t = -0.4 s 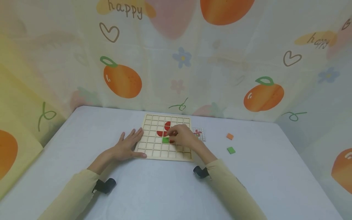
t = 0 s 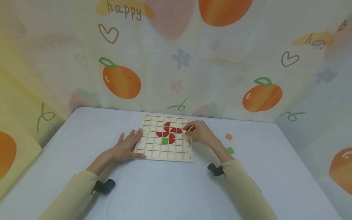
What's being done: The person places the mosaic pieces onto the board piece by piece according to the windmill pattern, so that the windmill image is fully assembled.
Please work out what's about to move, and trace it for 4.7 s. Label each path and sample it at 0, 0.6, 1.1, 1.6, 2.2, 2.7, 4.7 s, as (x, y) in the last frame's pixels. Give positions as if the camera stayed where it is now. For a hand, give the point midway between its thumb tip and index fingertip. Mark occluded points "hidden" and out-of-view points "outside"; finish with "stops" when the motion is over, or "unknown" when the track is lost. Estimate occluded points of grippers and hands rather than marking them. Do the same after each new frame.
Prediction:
orange square tile: (229, 137) hidden hidden (230, 137) (225, 135) (216, 133) (172, 142)
right hand: (181, 132) (209, 127) (222, 133) (226, 136) (223, 134) (214, 133) (169, 140)

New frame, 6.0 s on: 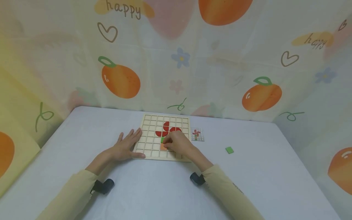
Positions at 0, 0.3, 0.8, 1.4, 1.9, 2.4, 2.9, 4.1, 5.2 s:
green square tile: (229, 150) (229, 150) (229, 150) (229, 150) (229, 150) (229, 150) (229, 149) (203, 144) hidden
right hand: (160, 145) (160, 145) (160, 146) (175, 138) (200, 137) (216, 142) (227, 149) (200, 142) unknown

